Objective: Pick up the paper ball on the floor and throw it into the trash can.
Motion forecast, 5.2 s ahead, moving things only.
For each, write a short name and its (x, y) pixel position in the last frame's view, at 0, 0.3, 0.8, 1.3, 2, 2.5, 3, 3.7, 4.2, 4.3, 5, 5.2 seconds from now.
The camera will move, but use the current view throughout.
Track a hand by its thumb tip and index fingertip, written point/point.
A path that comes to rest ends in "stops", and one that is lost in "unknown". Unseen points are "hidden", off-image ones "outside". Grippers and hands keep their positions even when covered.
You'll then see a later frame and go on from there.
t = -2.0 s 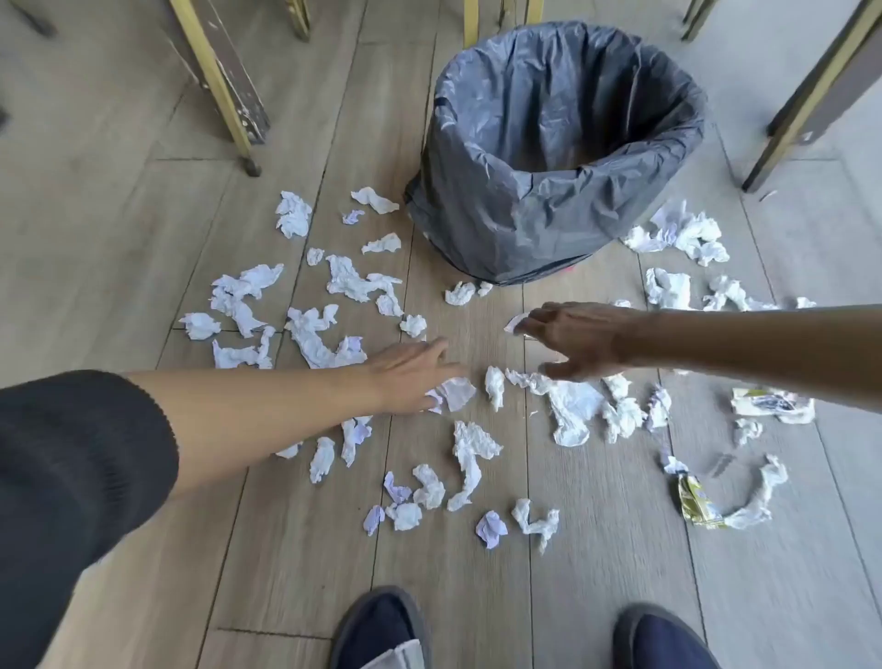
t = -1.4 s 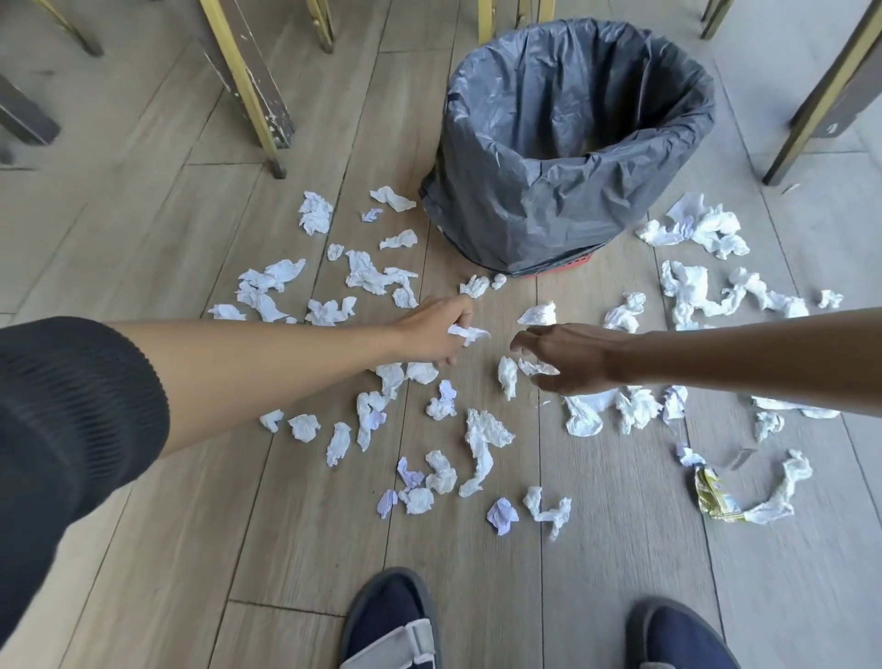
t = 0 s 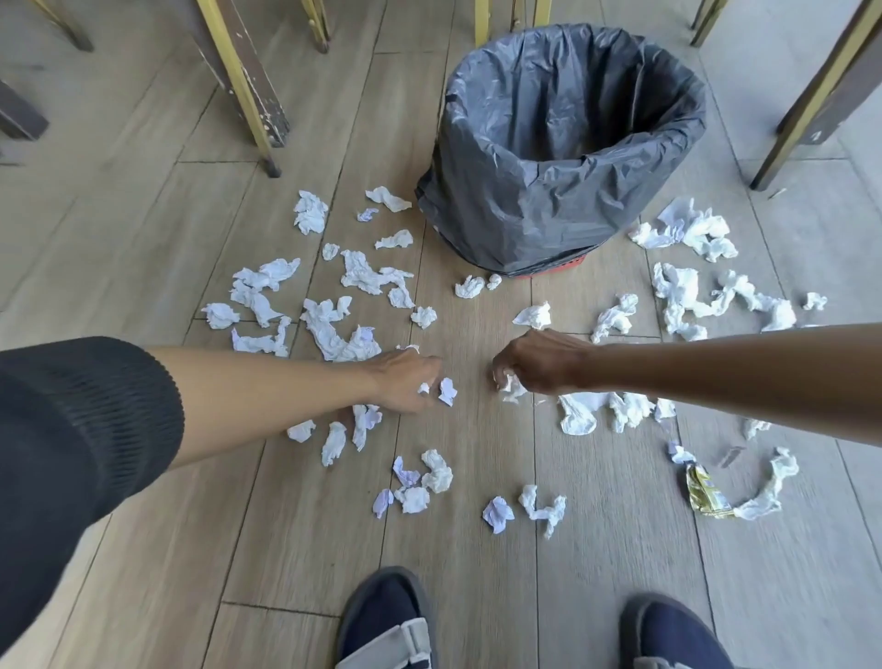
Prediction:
small white paper wad: (511, 388) (507, 391) (504, 393) (524, 315) (573, 133) (601, 61) hidden hidden hidden hidden hidden hidden
small lilac paper scrap: (446, 392) (446, 392) (446, 392) (450, 390) (494, 202) hidden hidden hidden hidden hidden hidden hidden
small twisted white tissue: (534, 371) (534, 371) (534, 371) (534, 371) (534, 371) (534, 371) (534, 371) (550, 371) (534, 362) (533, 349) hidden hidden
left hand: (421, 394)/(422, 384) (404, 377)/(388, 381) (427, 383)/(420, 366) (447, 391)/(448, 361) (507, 194)/(467, 224) outside/(525, 13) (561, 143)/(553, 177) (514, 389)/(556, 380) (536, 359)/(526, 366) (534, 346)/(516, 358) (537, 318)/(530, 296) (537, 325)/(524, 315)
right hand: (532, 360)/(502, 384) (496, 371)/(515, 371) (496, 375)/(501, 356) (503, 355)/(504, 345) (529, 138)/(555, 170) outside/(652, 6) (627, 127)/(608, 192) (597, 365)/(588, 348) (565, 388)/(561, 366) (558, 376)/(572, 374) (589, 350)/(565, 332) (606, 364)/(601, 380)

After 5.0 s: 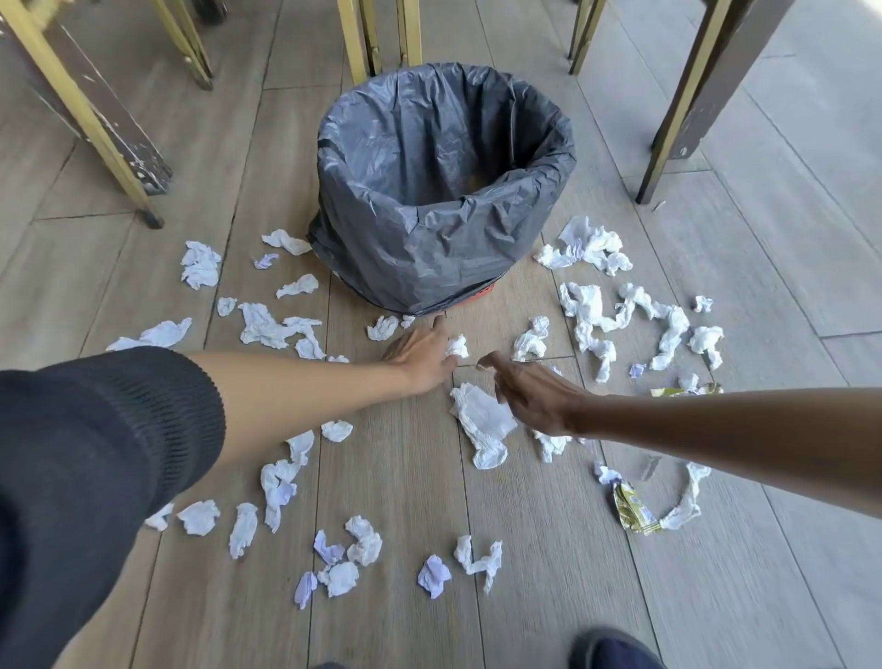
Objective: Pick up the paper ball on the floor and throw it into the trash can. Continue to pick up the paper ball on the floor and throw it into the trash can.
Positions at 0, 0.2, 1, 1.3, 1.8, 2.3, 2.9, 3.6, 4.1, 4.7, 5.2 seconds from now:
large flat white tissue: (482, 422) (482, 422) (469, 419) hidden hidden hidden hidden (474, 132) hidden hidden hidden
white paper ball: (456, 346) (451, 359) (430, 378) (471, 396) (472, 391) (474, 387) (455, 349) (384, 153) hidden hidden hidden
oblong crumpled white tissue: (531, 338) (531, 338) (531, 338) (531, 338) (529, 339) (488, 381) (446, 391) (407, 166) hidden hidden hidden
crumpled white paper ball: (551, 444) (551, 444) (551, 444) (551, 444) (551, 444) (554, 450) (507, 359) (474, 133) hidden hidden hidden
left hand: (453, 354)/(444, 332) (454, 361)/(441, 352) (440, 385)/(429, 375) (481, 405)/(482, 380) (510, 372)/(516, 359) (482, 388)/(456, 390) (452, 369)/(439, 363) (405, 91)/(398, 114) (444, 117)/(443, 125) (516, 348)/(522, 344) (524, 369)/(535, 360)
right hand: (505, 384)/(480, 368) (522, 397)/(520, 414) (472, 436)/(485, 423) (535, 388)/(527, 380) (586, 412)/(620, 430) (553, 452)/(547, 416) (503, 365)/(496, 357) (478, 95)/(483, 115) (519, 100)/(485, 153) (586, 377)/(587, 380) (591, 423)/(576, 387)

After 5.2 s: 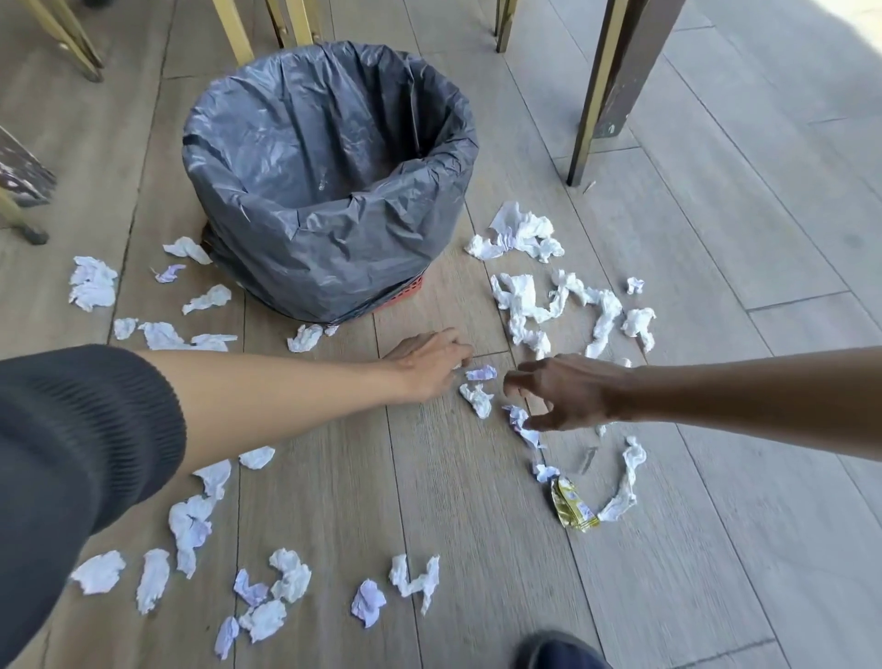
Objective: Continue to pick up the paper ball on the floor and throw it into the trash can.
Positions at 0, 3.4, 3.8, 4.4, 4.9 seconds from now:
lilac paper ball: (368, 601) (373, 595) (373, 599) (373, 423) (253, 140)
yellow foil wrapper: (571, 503) hidden hidden (450, 379) (365, 104)
left hand: (455, 371)/(468, 359) (379, 631)/(383, 566) (372, 613)/(375, 582) (378, 436)/(372, 431) (285, 139)/(280, 143)

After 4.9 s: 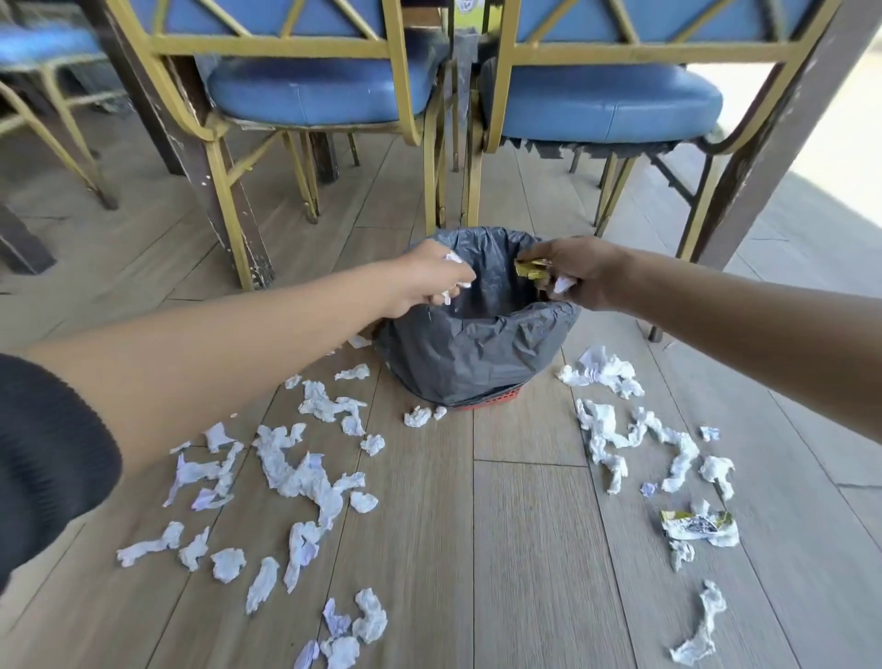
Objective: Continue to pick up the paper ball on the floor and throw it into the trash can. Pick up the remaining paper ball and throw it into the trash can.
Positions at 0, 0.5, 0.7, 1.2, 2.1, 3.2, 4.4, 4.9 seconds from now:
curled white tissue: (615, 472) (615, 472) (615, 472) (615, 472) (615, 472) (617, 467) (598, 498) hidden
left hand: (473, 278)/(469, 280) (485, 215)/(477, 235) (526, 261)/(529, 264) (630, 436)/(630, 434) (676, 503)/(688, 496) (623, 473)/(609, 475) (616, 490)/(603, 484) (588, 453)/(575, 447)
right hand: (523, 260)/(517, 265) (548, 238)/(540, 237) (586, 253)/(573, 264) (695, 448)/(693, 473) (719, 630)/(727, 623) (705, 528)/(720, 501) unknown

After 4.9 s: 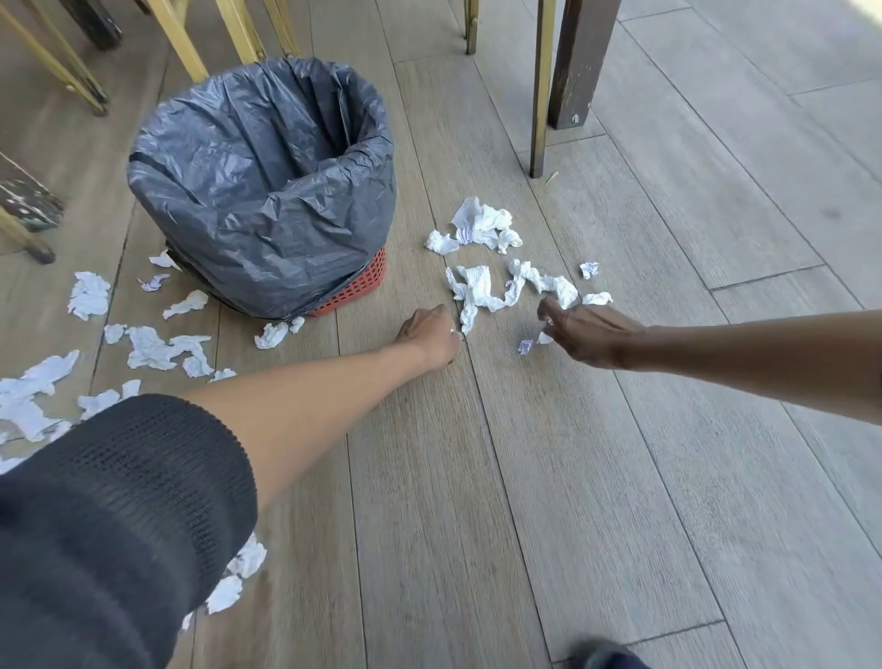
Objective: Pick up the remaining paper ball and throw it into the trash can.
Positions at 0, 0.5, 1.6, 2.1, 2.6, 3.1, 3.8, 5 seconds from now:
twisted white tissue strip: (560, 308) (560, 308) (554, 325) (538, 310) (447, 229) (296, 93) hidden hidden
left hand: (453, 330)/(443, 326) (471, 326)/(459, 321) (482, 318)/(469, 339) (462, 325)/(432, 318) (434, 283)/(400, 272) (180, 100)/(124, 91) outside/(109, 10) (506, 312)/(523, 293)
right hand: (544, 327)/(547, 316) (537, 357)/(569, 354) (567, 335)/(554, 297) (546, 312)/(560, 307) (492, 242)/(521, 263) (302, 48)/(318, 105) (261, 5)/(290, 37) (605, 258)/(591, 304)

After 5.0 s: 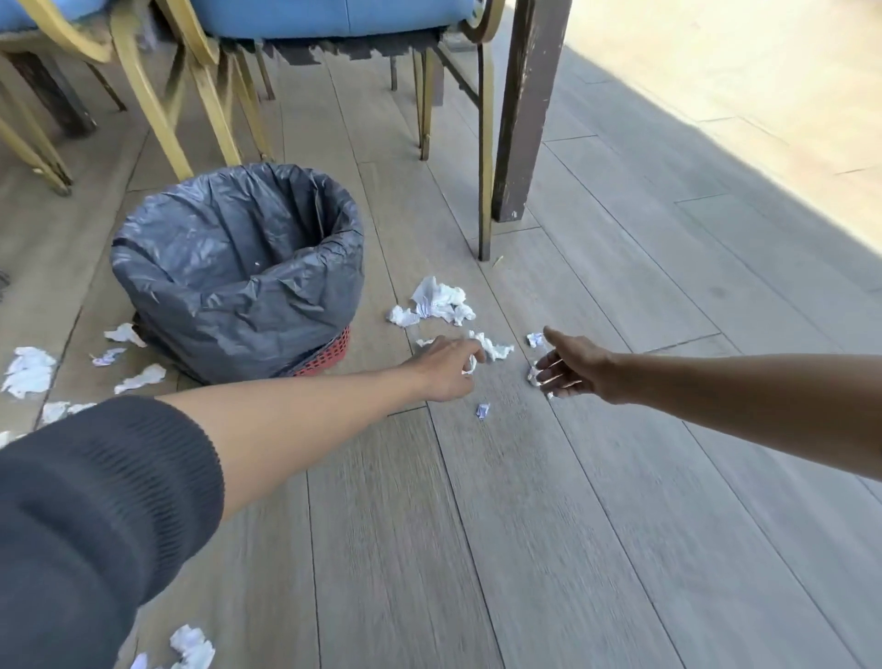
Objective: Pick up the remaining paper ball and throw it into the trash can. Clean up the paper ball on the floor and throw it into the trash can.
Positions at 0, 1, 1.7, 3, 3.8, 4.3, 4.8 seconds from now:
folded crumpled white tissue: (439, 354) (439, 354) (444, 368) (476, 367) (444, 391) (392, 344) (197, 239)
left hand: (466, 378)/(480, 361) (454, 364)/(462, 362) (444, 375)/(435, 348) (460, 361)/(467, 347) (443, 395)/(442, 386) (408, 358)/(402, 353) (234, 230)/(213, 257)
right hand: (547, 330)/(539, 369) (534, 382)/(537, 374) (506, 340)/(498, 341) (546, 334)/(555, 335) (526, 360)/(530, 363) (482, 323)/(481, 329) (309, 209)/(334, 238)

